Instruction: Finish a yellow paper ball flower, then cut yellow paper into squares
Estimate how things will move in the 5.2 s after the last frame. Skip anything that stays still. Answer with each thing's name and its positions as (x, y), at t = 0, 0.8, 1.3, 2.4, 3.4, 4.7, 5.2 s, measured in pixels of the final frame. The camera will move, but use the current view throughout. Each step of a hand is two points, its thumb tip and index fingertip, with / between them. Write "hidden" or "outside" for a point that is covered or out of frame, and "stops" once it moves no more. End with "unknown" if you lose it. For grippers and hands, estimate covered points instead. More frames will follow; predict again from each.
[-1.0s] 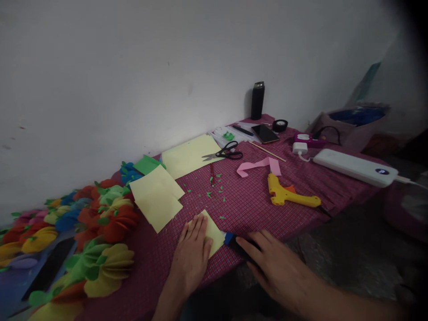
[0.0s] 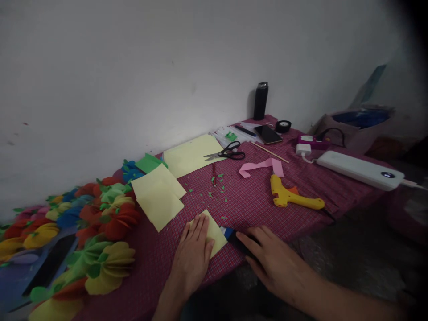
blue and black utility knife: (243, 245) (244, 241) (238, 239) (238, 234) (229, 231) (248, 190) (248, 190)
small yellow paper piece: (213, 235) (213, 235) (213, 236) (214, 236) (213, 236) (208, 236) (205, 230)
left hand: (211, 240)/(210, 219) (207, 233)/(208, 213) (207, 233)/(208, 213) (207, 233)/(208, 213) (207, 233)/(208, 212) (193, 234)/(188, 209) (195, 228)/(182, 208)
right hand: (254, 255)/(236, 235) (257, 253)/(239, 234) (246, 247)/(231, 230) (244, 243)/(232, 226) (233, 237)/(225, 221) (203, 218)/(201, 210) (203, 213)/(201, 212)

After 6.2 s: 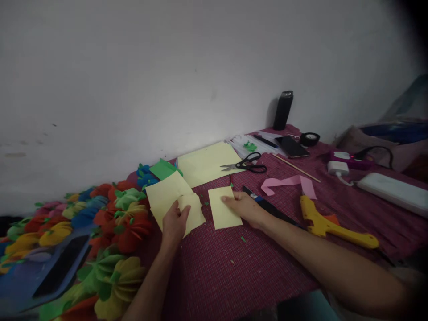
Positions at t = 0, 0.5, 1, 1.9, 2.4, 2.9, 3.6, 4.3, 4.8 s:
small yellow paper piece: (225, 207) (221, 212) (213, 217) (213, 218) (212, 218) (212, 218) (211, 227) (217, 232) (219, 225)
left hand: (189, 205)/(186, 200) (204, 210)/(206, 208) (207, 214)/(206, 211) (209, 216)/(202, 205) (210, 215)/(200, 203) (210, 215)/(200, 202) (211, 215)/(212, 219) (217, 220)/(218, 223) (210, 214)/(216, 221)
right hand: (222, 197)/(219, 203) (218, 202)/(216, 210) (218, 210)/(216, 215) (223, 208)/(215, 204) (216, 215)/(223, 221) (217, 215)/(223, 221) (214, 223)/(225, 227) (215, 216)/(220, 221) (219, 209)/(224, 214)

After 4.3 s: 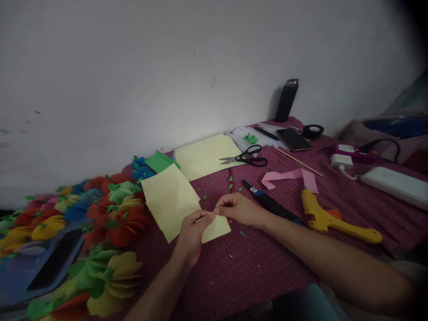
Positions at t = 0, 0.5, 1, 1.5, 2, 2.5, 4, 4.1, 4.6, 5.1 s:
small yellow paper piece: (215, 227) (217, 220) (215, 211) (211, 208) (208, 222) (210, 220) (219, 255) (220, 258) (223, 267) (219, 277)
left hand: (216, 215)/(216, 217) (208, 209)/(214, 216) (209, 209)/(209, 220) (205, 207)/(205, 219) (211, 214)/(211, 219) (208, 210)/(212, 216) (220, 239)/(219, 248) (217, 242)/(218, 253) (206, 256)/(211, 256) (211, 263)/(210, 279)
right hand: (214, 211)/(218, 216) (218, 204)/(223, 208) (219, 200)/(224, 207) (218, 210)/(225, 215) (216, 221)/(222, 225) (216, 219)/(223, 224) (220, 237)/(222, 240) (221, 239)/(222, 243) (222, 248)/(225, 250) (222, 243)/(225, 246)

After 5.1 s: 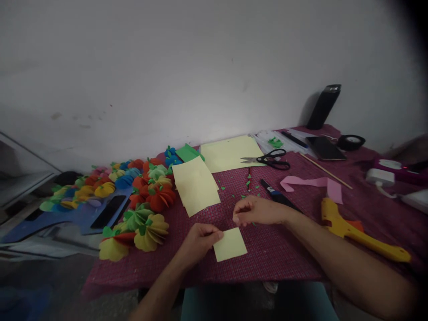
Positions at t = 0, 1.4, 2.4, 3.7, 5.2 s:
small yellow paper piece: (229, 244) (235, 235) (190, 241) (196, 234) (196, 234)
small yellow paper piece: (201, 193) (201, 193) (201, 193) (201, 192) (231, 198)
left hand: (224, 233)/(222, 246) (211, 222)/(212, 229) (190, 228)/(197, 223) (200, 185)/(203, 175) (221, 193)/(224, 192)
right hand: (236, 220)/(237, 225) (235, 222)/(236, 226) (230, 218)/(234, 224) (232, 216)/(235, 222) (241, 191)/(235, 192)

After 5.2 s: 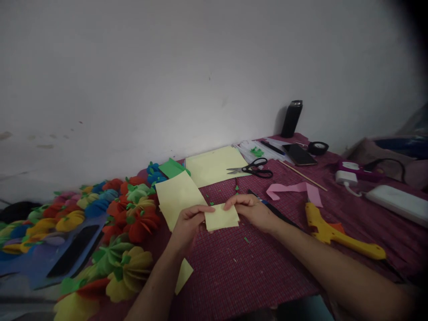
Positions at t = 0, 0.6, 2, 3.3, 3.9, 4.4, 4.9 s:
small yellow paper piece: (221, 217) (216, 214) (216, 220) (221, 226) (228, 217) (219, 211) (218, 214)
left hand: (210, 214)/(213, 212) (214, 211)/(204, 195) (215, 211)/(218, 214) (222, 215)/(224, 220) (208, 204)/(214, 210) (216, 212)/(216, 220) (217, 214)/(217, 215)
right hand: (230, 208)/(224, 210) (226, 207)/(222, 207) (221, 217)/(233, 226) (224, 214)/(225, 217) (232, 204)/(233, 208) (227, 217)/(230, 223) (227, 220)/(230, 226)

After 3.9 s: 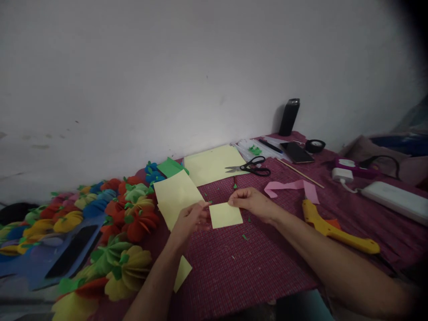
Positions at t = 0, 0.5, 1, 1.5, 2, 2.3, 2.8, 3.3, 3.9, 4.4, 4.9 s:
small yellow paper piece: (225, 215) (217, 209) (216, 211) (221, 228) (220, 229) (218, 225) (225, 224) (227, 229) (232, 229) (224, 222) (229, 228)
left hand: (206, 202)/(212, 208) (214, 210)/(214, 218) (215, 212)/(215, 213) (221, 216)/(220, 220) (218, 218)/(217, 224) (217, 216)/(215, 223) (217, 216)/(216, 225) (220, 219)/(218, 233) (219, 220)/(215, 234) (213, 217)/(211, 229) (208, 226)/(206, 240)
right hand: (230, 202)/(230, 206) (225, 215)/(228, 220) (225, 217)/(228, 223) (222, 218)/(224, 220) (228, 214)/(229, 217) (224, 213)/(223, 214) (227, 212)/(228, 215) (226, 216)/(227, 219) (230, 217)/(229, 219) (226, 209)/(227, 213) (230, 216)/(232, 220)

